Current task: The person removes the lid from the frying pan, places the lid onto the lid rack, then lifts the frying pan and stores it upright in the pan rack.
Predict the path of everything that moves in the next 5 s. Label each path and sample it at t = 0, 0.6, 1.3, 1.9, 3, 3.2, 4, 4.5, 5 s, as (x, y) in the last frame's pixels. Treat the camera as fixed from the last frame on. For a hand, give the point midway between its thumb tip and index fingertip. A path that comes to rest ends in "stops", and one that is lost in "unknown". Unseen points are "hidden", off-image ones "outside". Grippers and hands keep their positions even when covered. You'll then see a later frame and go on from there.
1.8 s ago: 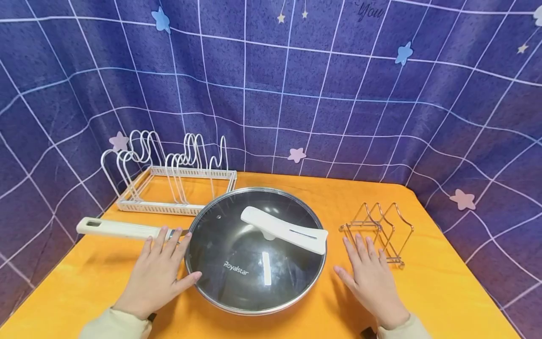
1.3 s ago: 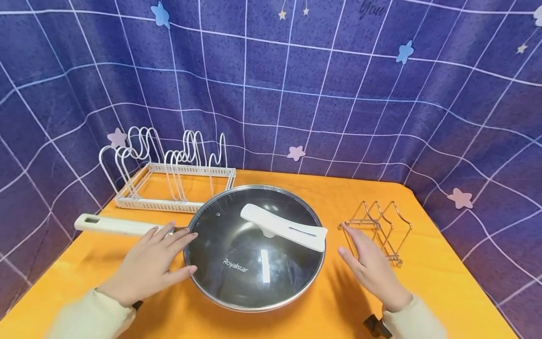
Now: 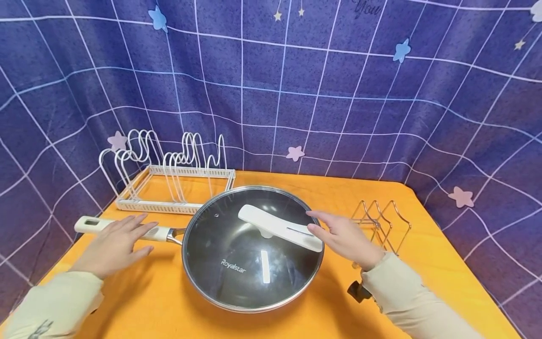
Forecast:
right hand: (301, 219) (285, 225) (275, 228) (272, 231) (272, 229) (272, 229) (274, 229) stops

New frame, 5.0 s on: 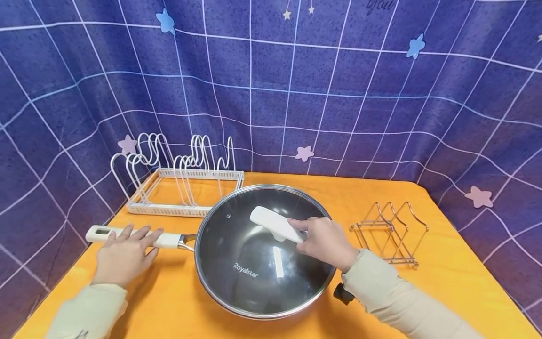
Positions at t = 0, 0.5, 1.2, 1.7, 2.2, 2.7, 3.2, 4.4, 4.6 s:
glass lid with white handle: (266, 250) (268, 238) (281, 225) (289, 220) (297, 219) (326, 208) (346, 207) (390, 215) (393, 215)
left hand: (153, 239) (157, 237) (153, 239) (172, 241) (185, 238) (194, 236) (203, 234) (233, 232) (240, 230)
right hand: (288, 232) (295, 223) (307, 216) (315, 214) (323, 213) (343, 212) (365, 212) (410, 225) (413, 226)

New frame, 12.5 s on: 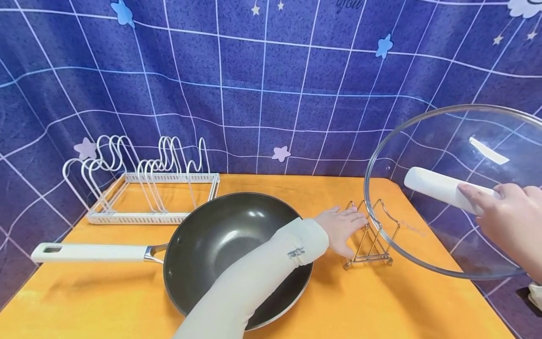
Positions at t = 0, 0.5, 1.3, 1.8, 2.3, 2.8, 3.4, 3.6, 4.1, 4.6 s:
glass lid with white handle: (464, 192) (462, 197) (461, 208) (459, 213) (457, 217) (453, 218) (453, 220) (452, 220) (451, 218) (449, 216)
right hand: (472, 206) (460, 201) (456, 209) (453, 217) (452, 221) (451, 214) (450, 216) (450, 218) (449, 215) (447, 212)

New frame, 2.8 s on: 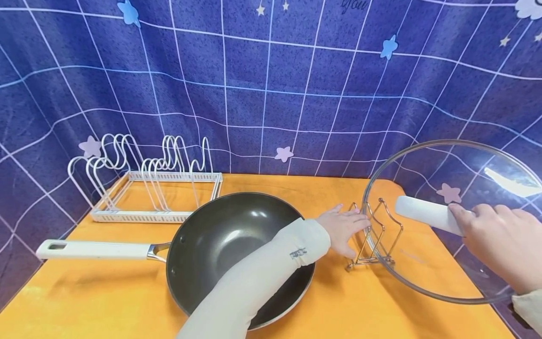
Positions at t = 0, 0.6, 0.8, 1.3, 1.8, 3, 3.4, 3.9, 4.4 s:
glass lid with white handle: (458, 220) (458, 222) (457, 222) (456, 220) (453, 218) (443, 212) stops
right hand: (456, 216) (455, 219) (455, 220) (454, 218) (452, 214) (441, 205) (443, 206) (440, 202) (436, 208)

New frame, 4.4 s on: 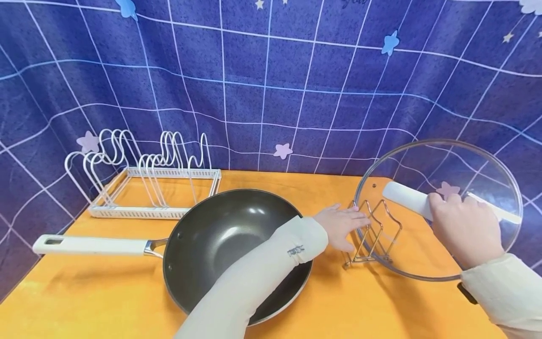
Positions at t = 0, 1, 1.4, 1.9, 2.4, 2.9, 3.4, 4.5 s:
left hand: (357, 235) (356, 234) (356, 234) (357, 235) (351, 231) (336, 235) (309, 247) (209, 244)
right hand: (435, 207) (430, 215) (430, 216) (425, 219) (416, 223) (372, 247) (321, 275) (300, 271)

